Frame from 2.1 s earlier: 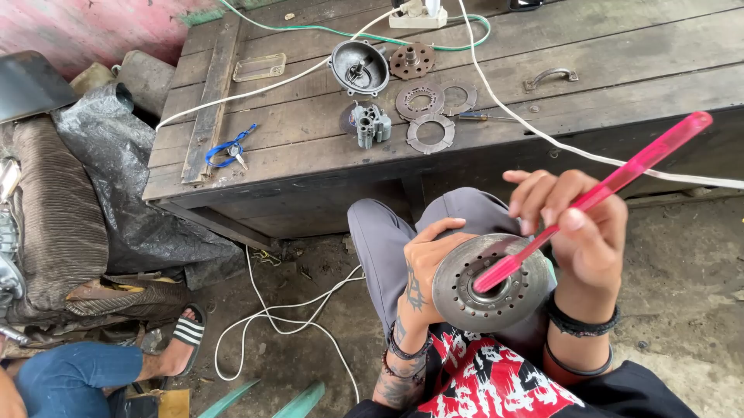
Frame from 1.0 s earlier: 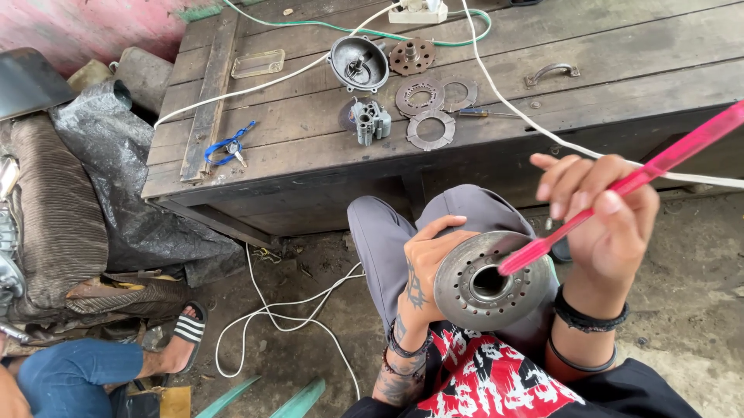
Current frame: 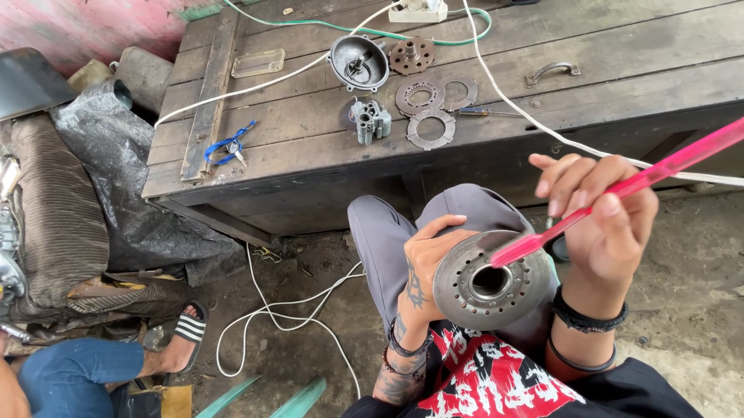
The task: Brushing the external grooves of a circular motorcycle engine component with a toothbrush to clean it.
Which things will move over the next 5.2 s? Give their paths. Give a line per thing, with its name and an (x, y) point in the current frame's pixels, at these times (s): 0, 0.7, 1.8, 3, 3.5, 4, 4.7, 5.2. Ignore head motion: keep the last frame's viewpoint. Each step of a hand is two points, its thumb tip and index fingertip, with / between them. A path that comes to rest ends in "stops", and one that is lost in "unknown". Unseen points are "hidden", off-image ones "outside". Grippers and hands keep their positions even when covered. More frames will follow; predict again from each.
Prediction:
pink toothbrush: (624, 189) (612, 189) (621, 185) (598, 208) (590, 206) (546, 214) (519, 201) (542, 190)
round perforated metal pulley: (492, 280) (491, 280) (492, 279) (490, 281) (486, 281) (482, 301) (469, 294) (483, 294)
left hand: (484, 265)/(491, 251) (484, 264)/(494, 247) (485, 261)/(492, 248) (480, 261)/(493, 251) (476, 246)/(496, 234) (470, 266)/(488, 258) (455, 260)/(462, 254) (468, 268)/(480, 263)
right hand: (604, 195)/(578, 206) (579, 205)/(558, 217) (595, 196)/(573, 211) (564, 223)/(544, 238) (563, 214)/(547, 231) (530, 219)/(522, 235) (501, 212)/(501, 232) (534, 186)/(529, 208)

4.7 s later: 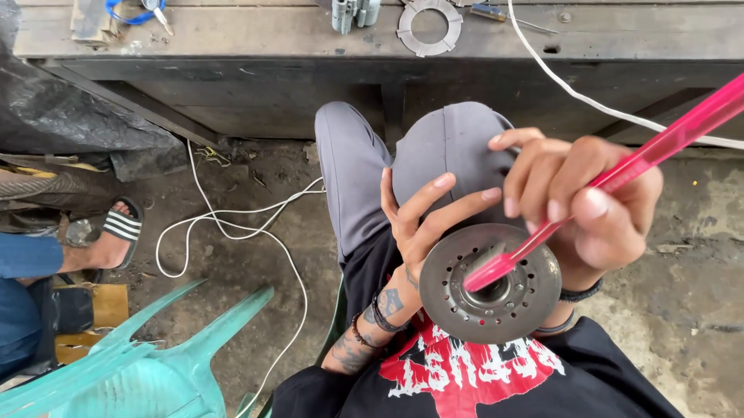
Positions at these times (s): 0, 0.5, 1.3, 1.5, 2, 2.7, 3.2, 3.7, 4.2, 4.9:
pink toothbrush: (607, 183) (638, 171) (643, 172) (638, 188) (655, 172) (638, 191) (645, 181) (633, 189) (626, 196) (638, 173)
round perforated metal pulley: (489, 283) (505, 285) (508, 288) stops
left hand: (482, 240)/(486, 228) (498, 254)/(502, 240) (502, 250)/(504, 241) (498, 250)/(509, 226) (504, 257)/(504, 245) (504, 255)/(513, 242) (506, 259)/(498, 250) (510, 259)/(516, 242) (509, 250)/(513, 233) (513, 259)/(513, 246)
right hand: (578, 194)/(557, 217) (635, 165)/(602, 189) (619, 173)/(587, 201) (601, 202)/(571, 224) (637, 171)/(605, 198) (623, 188)/(594, 215) (645, 167)/(610, 195) (620, 184)/(589, 212) (577, 218)/(554, 232) (630, 162)/(596, 191)

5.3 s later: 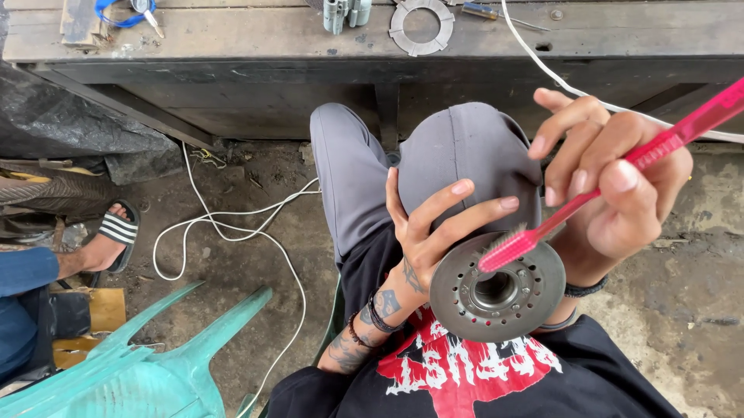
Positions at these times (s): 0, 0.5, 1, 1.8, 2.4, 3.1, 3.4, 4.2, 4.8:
pink toothbrush: (622, 167) (616, 187) (612, 187) (624, 180) (611, 204) (615, 197) (601, 220) (620, 203) (610, 216)
right hand: (610, 161)/(582, 187) (613, 171)/(579, 199) (602, 177)/(574, 206) (623, 159)/(592, 187) (589, 207)/(563, 222) (600, 191)/(579, 207) (577, 224)/(558, 232) (633, 180)/(604, 199) (624, 197)/(590, 216)

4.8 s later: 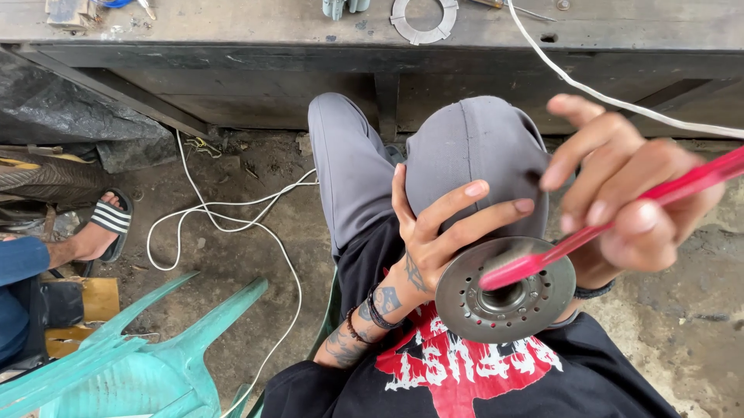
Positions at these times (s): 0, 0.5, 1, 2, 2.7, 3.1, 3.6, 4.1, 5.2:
pink toothbrush: (618, 216) (614, 222) (622, 210) (625, 209) (629, 201) (620, 205) (619, 206) (620, 203) (608, 227)
left hand: (503, 251)/(505, 245) (498, 250)/(503, 243) (502, 251)/(506, 245) (498, 255)/(502, 246) (496, 256)/(508, 245) (504, 255)/(513, 238) (499, 258)/(513, 238) (502, 258)/(510, 241) (499, 262)/(516, 233)
right hand: (634, 196)/(597, 215) (615, 210)/(584, 229) (630, 193)/(599, 213) (605, 213)/(574, 230) (625, 193)/(594, 212) (610, 205)/(578, 220) (606, 209)/(576, 225) (623, 196)/(595, 208) (625, 235)/(576, 237)

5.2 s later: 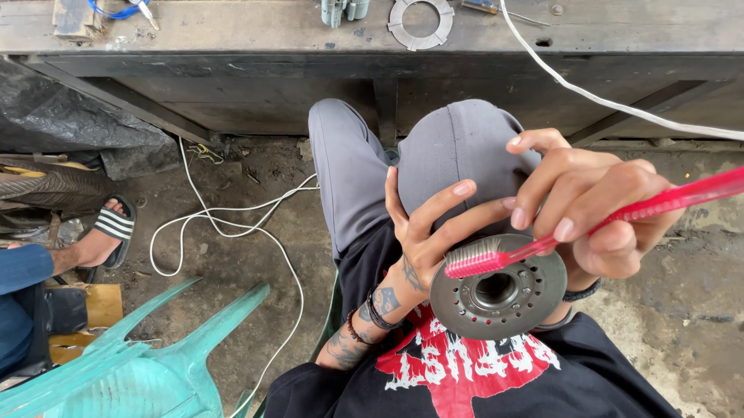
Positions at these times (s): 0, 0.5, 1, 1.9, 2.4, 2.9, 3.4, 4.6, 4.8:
pink toothbrush: (599, 223) (609, 195) (620, 211) (604, 191) (603, 192) (601, 194) (612, 196) (625, 176) (612, 189)
left hand: (495, 259)/(512, 232) (514, 246)/(497, 215) (489, 243)/(510, 219) (467, 236)/(486, 225) (475, 237)/(490, 225) (468, 237)/(487, 222) (483, 242)/(496, 228) stops
right hand: (614, 230)/(568, 233) (549, 223)/(534, 250) (612, 228)/(578, 238) (587, 212)/(546, 229) (596, 208)/(553, 227) (578, 213)/(545, 235) (611, 203)/(567, 223) (692, 149)/(627, 172) (631, 190)/(578, 211)

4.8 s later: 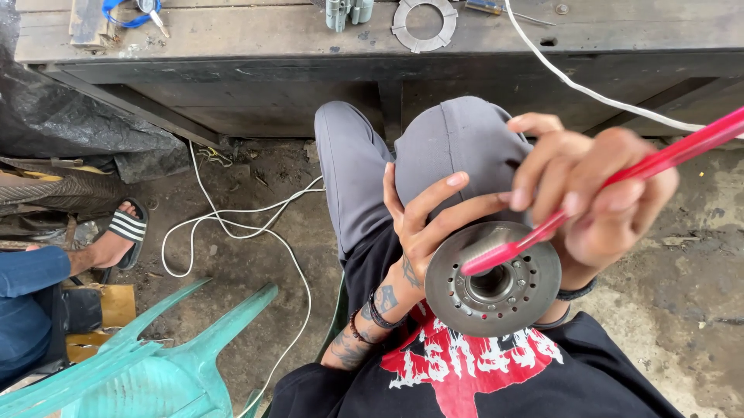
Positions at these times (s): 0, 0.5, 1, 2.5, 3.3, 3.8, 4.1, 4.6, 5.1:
left hand: (481, 243)/(497, 228) (480, 239)/(494, 232) (482, 247)/(498, 231) (482, 250)/(494, 235) (479, 250)/(488, 241) (484, 249)/(499, 232) (490, 249)/(503, 232) (484, 249)/(495, 239) (481, 251)/(493, 241)
right hand: (627, 187)/(577, 208) (602, 189)/(569, 212) (643, 173)/(583, 196) (628, 191)/(584, 219) (662, 166)/(602, 193) (637, 185)/(591, 207) (627, 189)/(585, 209) (638, 180)/(590, 201) (640, 180)/(594, 201)

